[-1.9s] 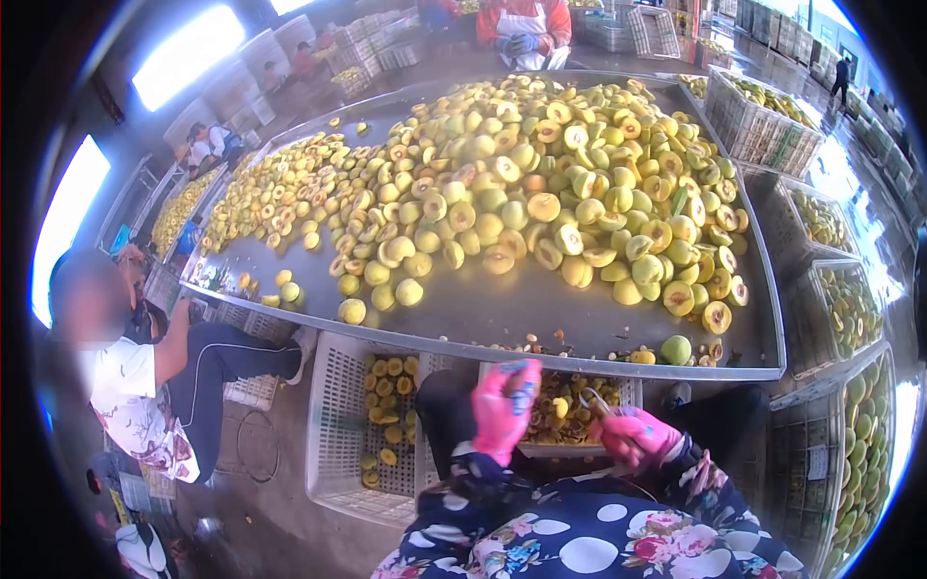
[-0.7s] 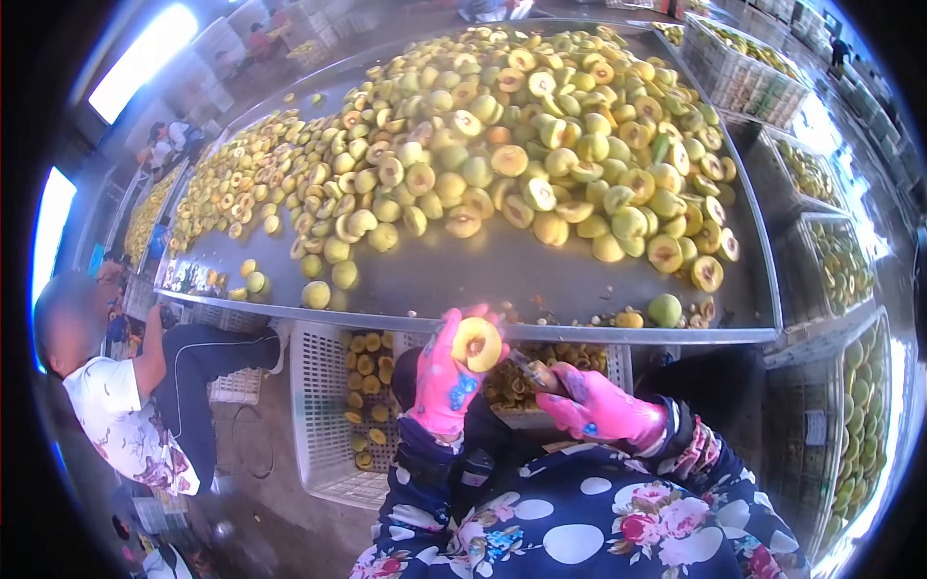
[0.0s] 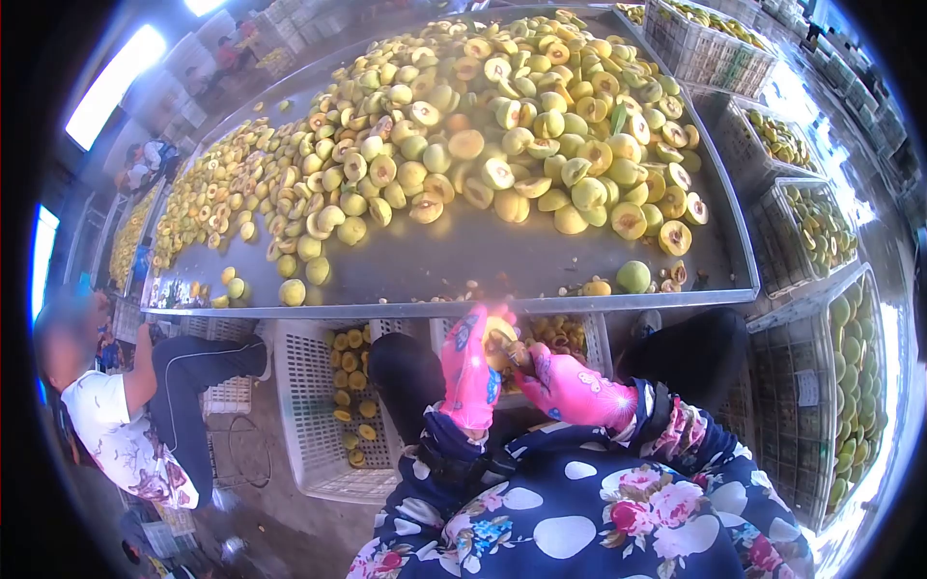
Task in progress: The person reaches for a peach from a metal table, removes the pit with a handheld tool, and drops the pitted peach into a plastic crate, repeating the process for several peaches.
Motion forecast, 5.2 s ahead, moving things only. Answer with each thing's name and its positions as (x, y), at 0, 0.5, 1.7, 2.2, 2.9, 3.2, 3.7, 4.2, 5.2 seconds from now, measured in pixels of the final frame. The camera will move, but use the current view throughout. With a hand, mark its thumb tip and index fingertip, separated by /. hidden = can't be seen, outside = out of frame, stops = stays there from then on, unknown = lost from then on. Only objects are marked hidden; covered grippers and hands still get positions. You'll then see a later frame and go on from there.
pitting tool: (516, 352) (517, 369) (550, 374) (500, 345) (530, 364) (525, 365) (520, 368) (516, 362) (559, 363)
yellow peach half: (317, 271) (317, 271) (326, 264) (426, 305) (494, 344) (502, 349) (512, 349) (514, 344) hidden
left hand: (477, 311)/(499, 308) (493, 318)/(505, 322) (334, 260)/(323, 256) (394, 284)/(438, 277) (475, 323)/(498, 309) (482, 324)/(497, 313) (497, 321)/(508, 321) (498, 317)/(520, 319) (364, 227)/(349, 218)
right hand: (520, 383)/(530, 369) (520, 389)/(527, 399) (551, 389)/(563, 389) (511, 371)/(517, 377) (533, 391)/(534, 392) (528, 390)/(538, 381) (526, 393)/(534, 376) (533, 383)/(523, 405) (551, 376)/(563, 378)

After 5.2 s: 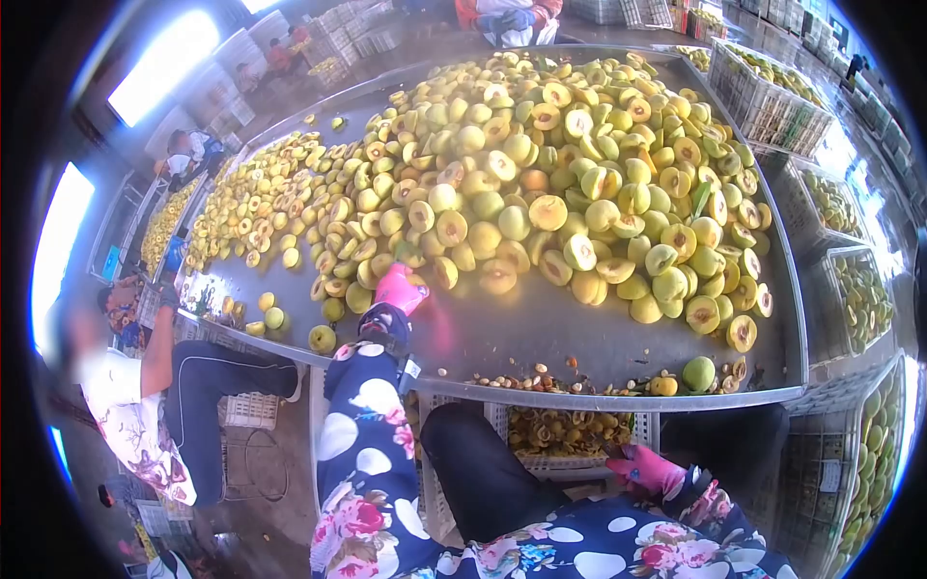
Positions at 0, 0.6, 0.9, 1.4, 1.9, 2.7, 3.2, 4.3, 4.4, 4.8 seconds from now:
pitting tool: (616, 452) (601, 451) (634, 431) (613, 424) (606, 449) (583, 459) (578, 462) (652, 406) (659, 396) (661, 387)
yellow peach half: (414, 281) (517, 401) (565, 438) (589, 435) (566, 439) (547, 441) (553, 434) (248, 328) (203, 278) (160, 203)
left hand: (426, 286)/(409, 271) (483, 380)/(517, 363) (536, 423)/(562, 391) (587, 436)/(593, 416) (555, 425)/(561, 405) (560, 451)/(548, 412) (531, 417)/(555, 403) (207, 297)/(234, 286) (169, 252)/(191, 240) (136, 194)/(153, 174)
right hand: (607, 465)/(616, 466) (600, 480)/(594, 473) (620, 458)/(613, 436) (599, 450)/(597, 438) (585, 476)/(585, 470) (580, 483)/(579, 473) (575, 491)/(566, 473) (642, 427)/(639, 417) (648, 416)/(645, 407) (652, 408)/(647, 401)

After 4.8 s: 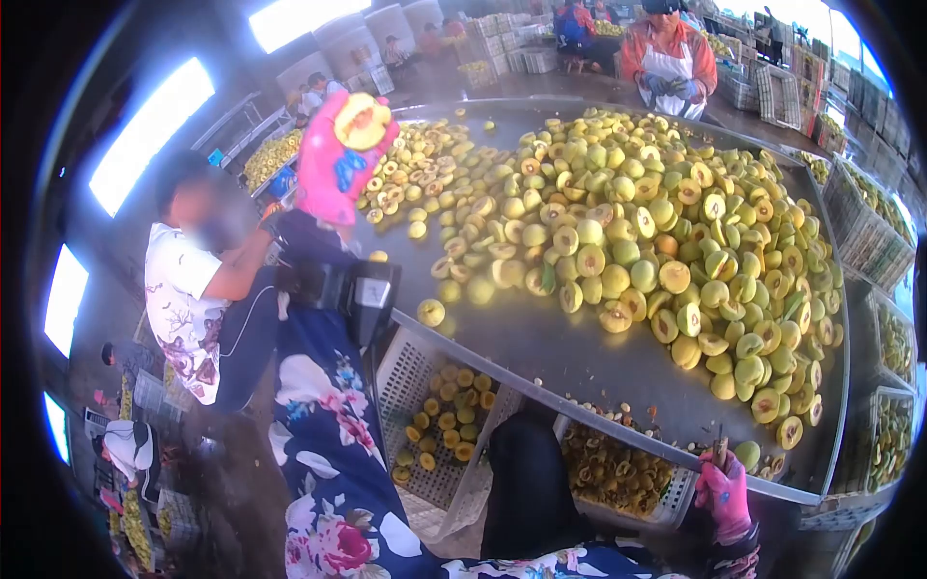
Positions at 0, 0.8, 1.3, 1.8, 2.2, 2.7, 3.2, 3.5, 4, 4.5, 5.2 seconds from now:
pitting tool: (721, 450) (719, 450) (720, 452) (687, 471) (680, 472) (679, 488) (666, 491) (658, 489) (664, 479) (674, 466) (667, 467)
yellow peach half: (361, 122) (423, 357) (569, 383) (660, 446) (656, 446) (371, 253) (293, 173) (281, 170) (490, 325) (648, 436) (667, 450)
left hand: (343, 100)/(360, 92) (379, 340)/(411, 311) (545, 350)/(580, 338) (658, 420)/(673, 414) (653, 419)/(668, 417) (340, 227)/(353, 217) (301, 167)/(305, 162) (317, 177)/(315, 171) (493, 310)/(511, 291) (641, 407)/(664, 402) (657, 433)/(666, 422)
right hand: (708, 466)/(705, 459) (709, 466)/(707, 456) (714, 465)/(707, 459) (685, 491)/(675, 483) (679, 491)/(671, 484) (675, 500)/(666, 494) (658, 507)/(656, 499) (650, 514)/(651, 503) (658, 493)/(652, 489) (675, 489)/(670, 482) (657, 488)/(661, 486)

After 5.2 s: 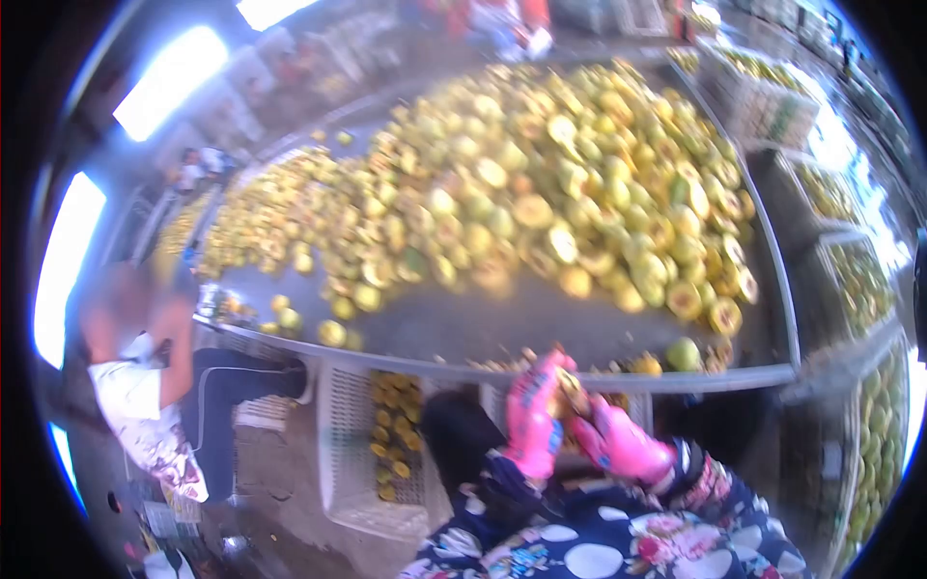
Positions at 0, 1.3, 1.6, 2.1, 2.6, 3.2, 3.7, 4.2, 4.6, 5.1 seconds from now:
pitting tool: (578, 401) (575, 430) (567, 429) (548, 438) (546, 441) hidden hidden (630, 407) (628, 377) (638, 393)
yellow peach half: (566, 385) (551, 408) (547, 411) (539, 416) (541, 418) hidden hidden hidden hidden hidden
yellow peach half: hidden hidden hidden hidden hidden hidden hidden (493, 308) (595, 396) (601, 416)
left hand: (545, 371)/(556, 357) (561, 397)/(556, 392) (552, 399)/(550, 395) (541, 398)/(541, 395) (540, 398)/(540, 391) (467, 400)/(464, 392) (431, 276)/(410, 262) (503, 309)/(487, 293) (603, 409)/(600, 378) (609, 416)/(608, 401)
right hand: (574, 426)/(581, 421) (571, 446)/(559, 432) (563, 451)/(555, 441) (540, 465)/(526, 448) (549, 462)/(543, 463) (603, 457)/(614, 458) (600, 461)/(609, 454) (622, 427)/(619, 427) (614, 400)/(612, 382) (624, 415)/(616, 405)

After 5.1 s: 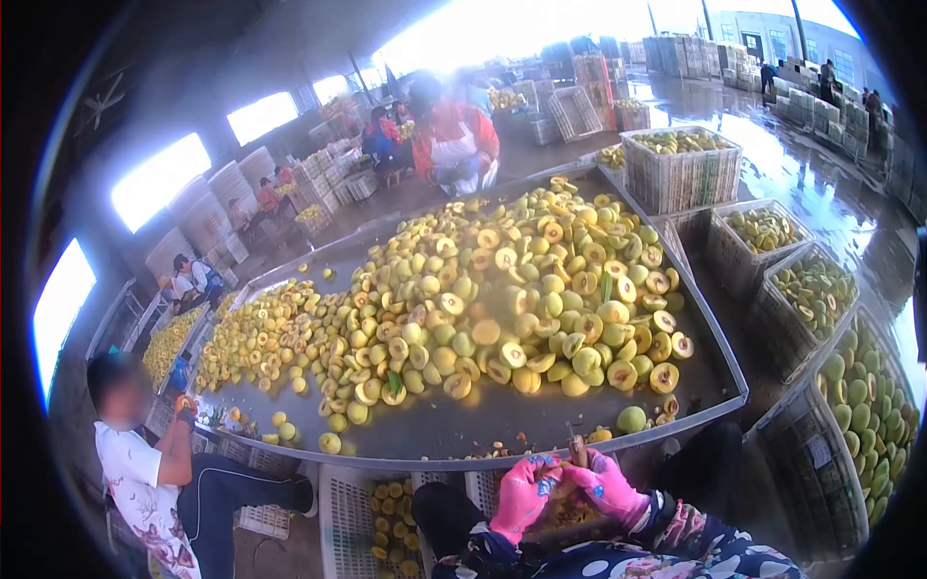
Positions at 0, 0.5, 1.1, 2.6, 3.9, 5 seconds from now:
pitting tool: (578, 449) (606, 433) (549, 484) (543, 498) (577, 501) (564, 483)
yellow peach half: (552, 472) (575, 455) (521, 474) (537, 486) hidden hidden
yellow peach half: (458, 385) (458, 385) (458, 385) (458, 385) (470, 388) (532, 474)
left hand: (558, 471)/(555, 460) (531, 476)/(530, 464) (496, 459)/(521, 447) (532, 466)/(537, 464) (478, 384)/(473, 382) (507, 457)/(528, 447)
right hand: (567, 466)/(564, 462) (595, 446)/(582, 449) (556, 501)/(558, 498) (547, 510)/(571, 524) (576, 512)/(580, 516) (565, 502)/(567, 501)

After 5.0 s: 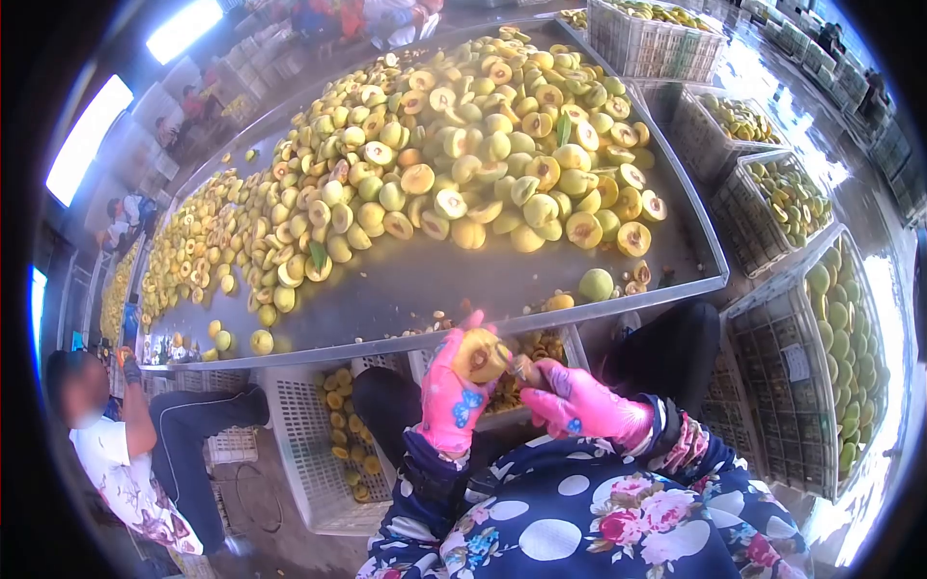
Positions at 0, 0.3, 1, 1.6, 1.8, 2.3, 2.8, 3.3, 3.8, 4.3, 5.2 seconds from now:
pitting tool: (523, 369) (516, 372) (512, 378) (504, 378) (501, 380) (501, 388) (497, 390) (492, 394) (497, 400) (486, 388) (537, 382)
yellow peach half: (481, 356) (488, 361) (502, 363) (492, 359) (491, 363) (492, 371) (487, 374) (485, 374) (490, 385) (482, 369) hidden
left hand: (448, 335)/(474, 319) (453, 342)/(479, 325) (486, 338)/(493, 334) (475, 336)/(489, 334) (472, 341)/(484, 338) (477, 349)/(484, 347) (475, 351)/(482, 350) (467, 357)/(475, 353) (481, 366)/(486, 363) (454, 352)/(466, 344) (350, 225)/(346, 224)
right hand: (527, 395)/(529, 393) (519, 399)/(522, 399) (520, 405)/(525, 389) (509, 402)/(506, 407) (507, 403)/(507, 402) (511, 406)/(512, 392) (504, 414)/(502, 412) (498, 416)/(503, 418) (502, 421)/(513, 427) (499, 408)/(525, 420) (533, 395)/(547, 394)

